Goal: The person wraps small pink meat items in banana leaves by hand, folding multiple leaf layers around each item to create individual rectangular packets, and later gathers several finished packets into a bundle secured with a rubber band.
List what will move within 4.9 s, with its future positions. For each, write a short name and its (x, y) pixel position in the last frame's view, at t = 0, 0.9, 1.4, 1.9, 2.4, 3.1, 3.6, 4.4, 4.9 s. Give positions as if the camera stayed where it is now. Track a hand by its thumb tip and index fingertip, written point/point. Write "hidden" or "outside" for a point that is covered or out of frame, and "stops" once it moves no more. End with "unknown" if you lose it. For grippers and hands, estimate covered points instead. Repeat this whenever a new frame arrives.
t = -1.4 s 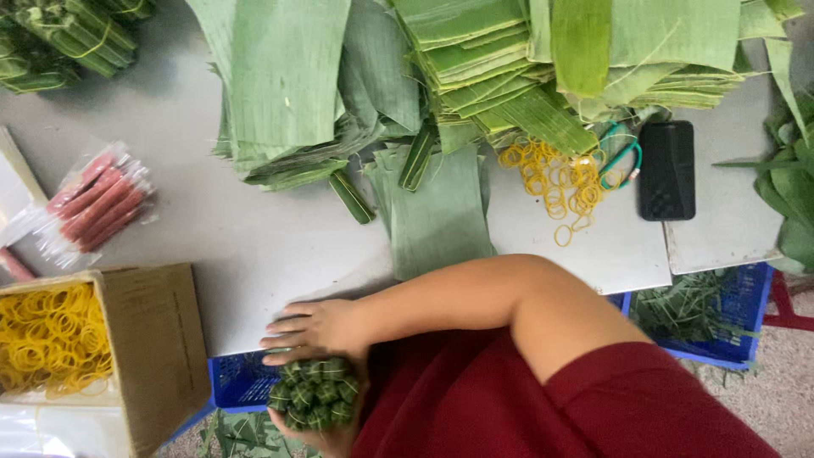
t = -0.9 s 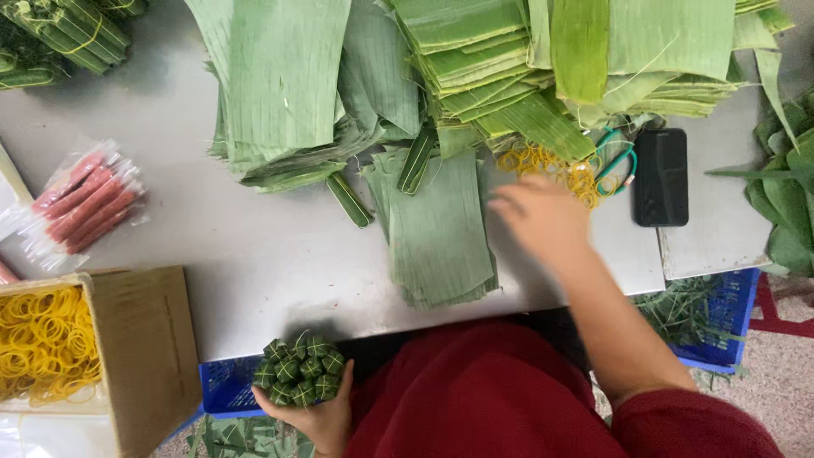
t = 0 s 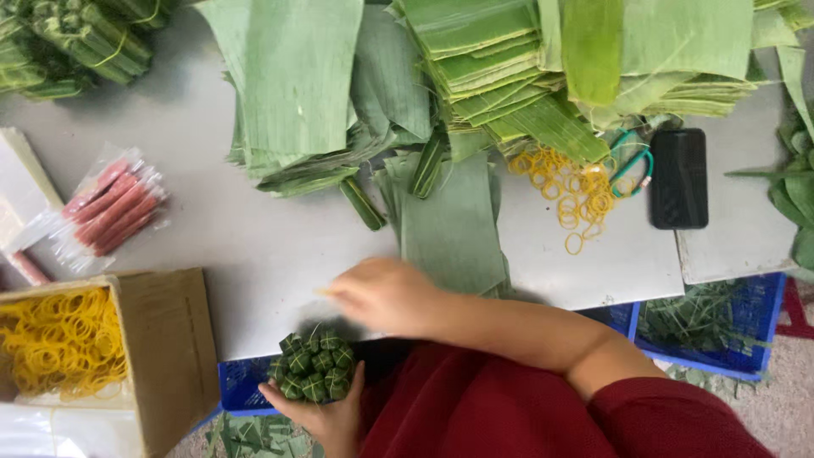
bundle of leaf-wrapped packets: (313, 366) (321, 353) (322, 362) (314, 364) (431, 238) (137, 190) (153, 51) stops
yellow rubber band: (324, 293) (327, 382) (325, 387) (312, 387) (256, 303) (159, 157) (171, 69) stops
small leaf-wrapped packet: (364, 204) (364, 204) (364, 204) (364, 204) (364, 204) (364, 204) (364, 204) (379, 201) (344, 221)
small leaf-wrapped packet: (429, 164) (429, 164) (429, 164) (429, 164) (429, 164) (429, 164) (429, 164) (454, 160) (395, 196)
broad banana leaf sheet: (687, 38) (687, 38) (687, 38) (687, 38) (687, 38) (687, 38) (687, 38) (653, 46) (627, 59)
narrow banana leaf strip: (591, 51) (591, 51) (591, 51) (591, 51) (591, 51) (591, 51) (591, 51) (642, 63) (632, 93)
left hand: (361, 368)/(264, 388) (361, 361)/(278, 364) (362, 359)/(281, 378) (356, 360)/(277, 377) (460, 275)/(395, 221) (189, 204)/(100, 222) (366, 196)/(353, 181) (462, 174)/(427, 153) (366, 230)/(340, 185)
right hand: (340, 306)/(332, 292) (363, 381)/(362, 389) (309, 318)/(310, 317) (358, 348)/(336, 338) (480, 246)/(464, 212) (647, 206)/(686, 187) (581, 115)/(616, 76) (683, 74)/(684, 81) (675, 97)/(670, 98)

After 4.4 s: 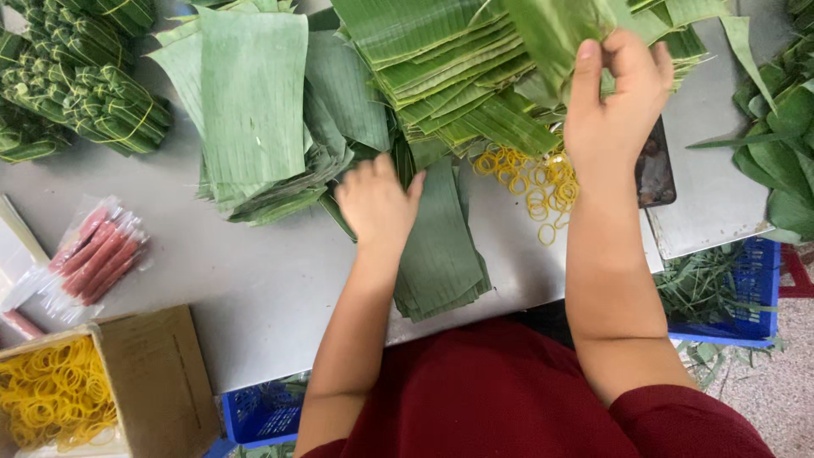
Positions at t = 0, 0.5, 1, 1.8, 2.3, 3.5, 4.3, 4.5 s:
small leaf-wrapped packet: (338, 214) (302, 238) (254, 268) stops
small leaf-wrapped packet: (403, 163) (349, 207) (286, 257) stops
broad banana leaf sheet: (566, 25) (543, 41) (386, 106) (364, 27) (468, 9) (392, 147) stops
narrow banana leaf strip: (549, 45) (545, 74) (449, 190) (635, 134) (629, 319) hidden hidden hidden
left hand: (418, 175)/(382, 160) (336, 243)/(303, 204) (382, 180)/(388, 159) (476, 49)/(452, 22) (537, 79)/(531, 20) (385, 210)/(389, 198) (386, 210)/(387, 198) (375, 205)/(376, 194)
right hand: (591, 48)/(594, 55) (587, 71)/(584, 73) (437, 237)/(430, 227) (694, 132)/(678, 108) (666, 274)/(652, 265) (557, 56)/(562, 55) (549, 44)/(555, 44) (586, 69)/(587, 60)

